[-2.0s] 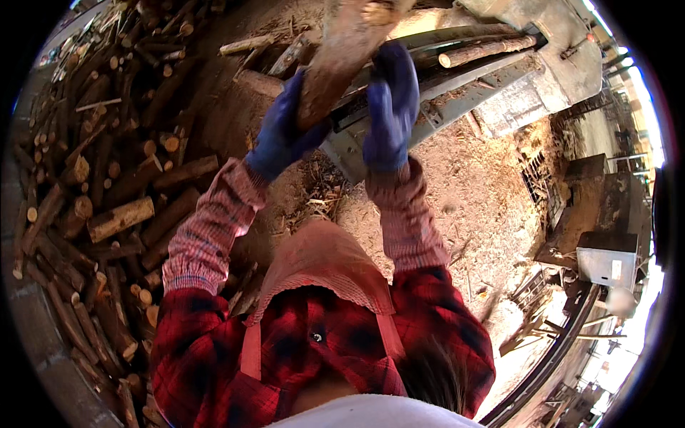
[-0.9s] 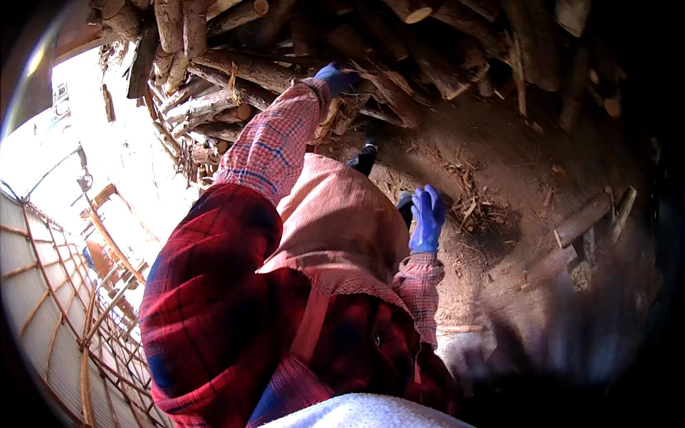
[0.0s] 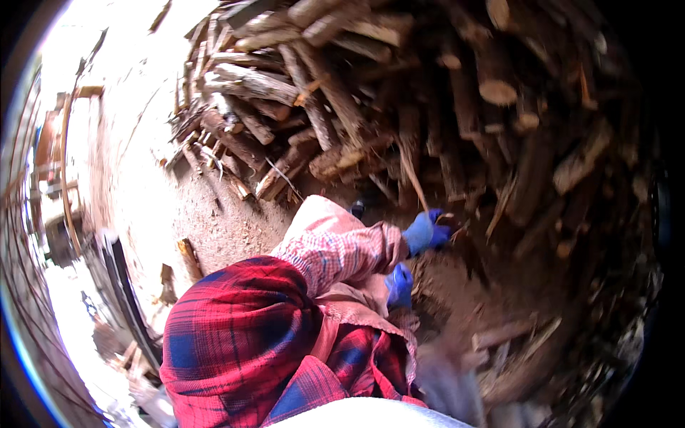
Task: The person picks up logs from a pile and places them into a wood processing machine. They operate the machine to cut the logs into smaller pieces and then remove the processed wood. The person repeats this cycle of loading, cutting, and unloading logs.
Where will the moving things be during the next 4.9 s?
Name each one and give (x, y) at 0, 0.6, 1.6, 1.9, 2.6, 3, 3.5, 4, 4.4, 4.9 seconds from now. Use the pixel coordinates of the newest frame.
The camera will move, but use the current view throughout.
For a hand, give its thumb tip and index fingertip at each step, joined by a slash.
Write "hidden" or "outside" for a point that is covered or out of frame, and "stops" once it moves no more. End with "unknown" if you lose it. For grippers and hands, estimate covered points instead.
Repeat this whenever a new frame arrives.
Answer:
mottled greenish log: (410, 144) (410, 144) (414, 192) (432, 257) outside outside outside outside hidden hidden
left hand: (452, 232)/(452, 223) (184, 84)/(181, 78) (410, 204)/(425, 178) (411, 254)/(415, 246) outside outside (461, 427)/outside (529, 334)/(528, 326) (549, 301)/(548, 294) (528, 306)/(535, 305)
right hand: (396, 266)/(395, 275) (371, 252)/(374, 247) (428, 200)/(420, 179) (432, 273)/(431, 254) outside outside outside (536, 352)/(533, 352) (514, 342)/(509, 343) (524, 341)/(530, 347)

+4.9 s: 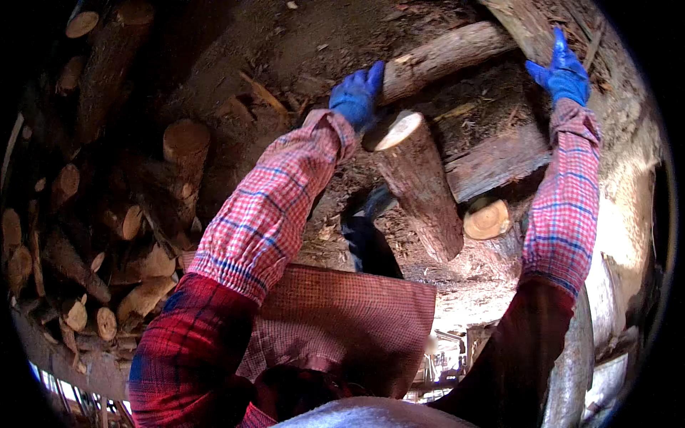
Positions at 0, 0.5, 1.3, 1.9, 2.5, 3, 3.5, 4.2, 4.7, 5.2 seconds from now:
pale tan log: (524, 24) (432, 268) outside outside outside hidden hidden hidden hidden hidden
slim brown log: (441, 58) (330, 331) outside outside outside outside hidden hidden hidden hidden
left hand: (385, 111)/(379, 63) (332, 335)/(353, 307) outside outside outside outside outside (123, 179)/(136, 163) outside/(107, 11) (21, 265)/(40, 255)
right hand: (530, 59)/(555, 25) (451, 307)/(425, 264) outside outside/(466, 421) outside (425, 427)/(427, 423) outside (232, 16)/outside unknown

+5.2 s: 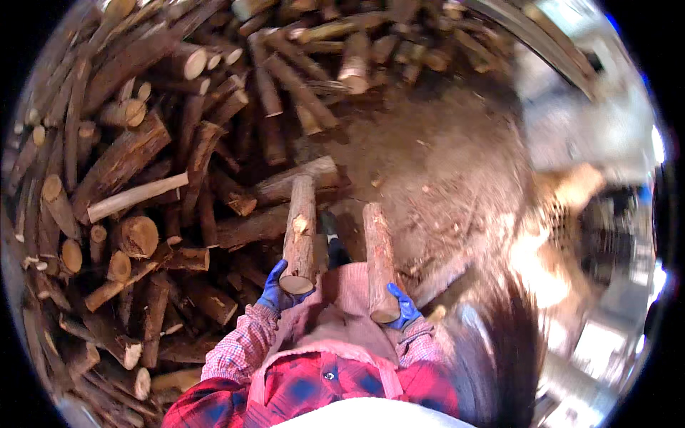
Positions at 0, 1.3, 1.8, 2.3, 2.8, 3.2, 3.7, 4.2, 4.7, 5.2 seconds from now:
grey-brown log: (300, 233) outside outside outside outside outside hidden hidden hidden hidden
reddish log: (379, 262) outside outside outside hidden hidden hidden hidden hidden hidden
slender rough-barked log: hidden hidden hidden hidden hidden hidden (305, 61) (305, 61) (305, 61) (310, 77)
left hand: (283, 261)/(307, 267) (425, 420)/(418, 425) outside outside outside outside (342, 365)/(336, 359) (282, 281)/(281, 293) (308, 157)/(306, 169) (318, 99)/(301, 106)
right hand: (391, 289)/(380, 288) outside outside outside outside outside (444, 412)/(460, 402) (395, 237)/(401, 212) (356, 123)/(367, 116) (305, 72)/(307, 63)

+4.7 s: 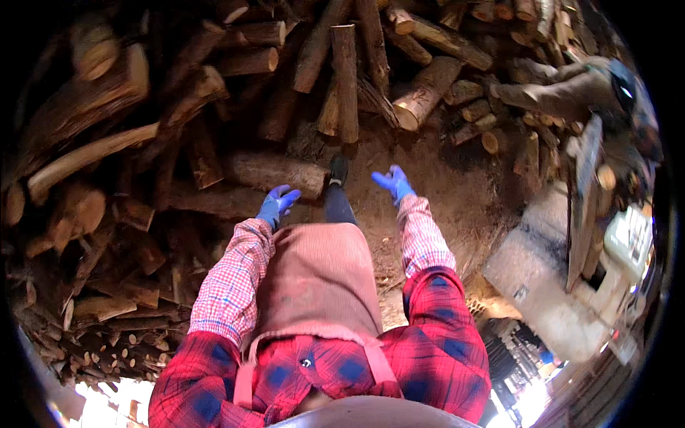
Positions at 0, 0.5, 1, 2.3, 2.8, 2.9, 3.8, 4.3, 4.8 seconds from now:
straight brown log: (345, 83) (345, 83) (354, 198) outside outside outside outside outside outside
slender rough-barked log: (372, 43) (372, 71) (391, 230) outside outside outside outside hidden hidden
left hand: (299, 192)/(290, 188) (360, 101)/(337, 90) (351, 186)/(356, 195) (289, 427)/(283, 423) (263, 421)/(261, 417) outside/(261, 425) outside outside (234, 424)/(239, 415)
right hand: (372, 177)/(389, 167) (372, 60)/(383, 51) (388, 240)/(387, 232) outside outside outside outside outside outside

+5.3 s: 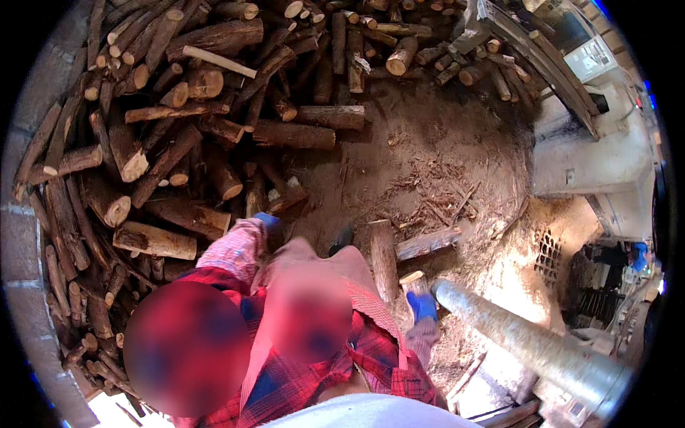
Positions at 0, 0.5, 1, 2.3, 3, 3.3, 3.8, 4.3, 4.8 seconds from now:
brown bark-covered log: (339, 43) (339, 43) (339, 43) (367, 44) (385, 100) (375, 149) (387, 278) (390, 369) (338, 422)
partly peeled log: (355, 61) (355, 61) (355, 61) (374, 39) (441, 134) (452, 259) outside outside outside
left hand: (274, 232)/(272, 231) (312, 151)/(308, 156) (368, 61)/(367, 65) (364, 50)/(374, 56) (376, 92)/(380, 104) (363, 164)/(366, 164) (388, 260)/(385, 269) (377, 369)/(380, 358) (290, 423)/(305, 397)
right hand: (406, 291)/(415, 298) (387, 106)/(392, 108) (397, 70)/(403, 73) (379, 37)/(375, 39) (445, 146)/(428, 136) (455, 290)/(446, 276) outside outside (371, 420)/(373, 402)

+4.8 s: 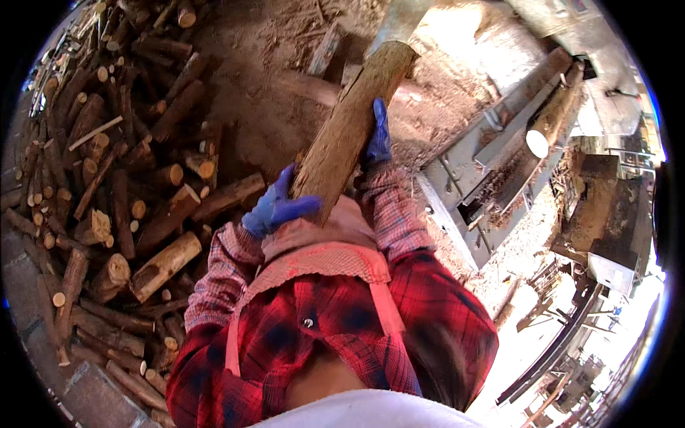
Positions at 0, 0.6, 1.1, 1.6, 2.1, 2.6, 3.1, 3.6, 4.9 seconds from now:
brown bark-covered log: (351, 131) (544, 162) (528, 141) hidden hidden hidden hidden hidden hidden
greyish log: hidden hidden hidden (145, 54) (145, 54) (145, 54) (166, 61) (150, 32) (266, 37)
thick reddish-brown log: (160, 48) (160, 48) (160, 48) (160, 48) (160, 48) (160, 48) (168, 47) (161, 26) outside
left hand: (315, 194)/(302, 160) (480, 227)/(482, 182) (352, 132)/(343, 115) (224, 77)/(227, 80) (180, 121)/(183, 128) (164, 59)/(160, 73) (167, 61)/(162, 69) (160, 44)/(170, 45) (260, 44)/(272, 56)
right hand: (383, 99)/(361, 92) (503, 167)/(536, 162) (427, 81)/(444, 67) (272, 36)/(280, 25) (179, 27)/(183, 19) (187, 43)/(193, 31) (180, 55)/(184, 45) (179, 28)/(180, 38) (427, 64)/(434, 76)

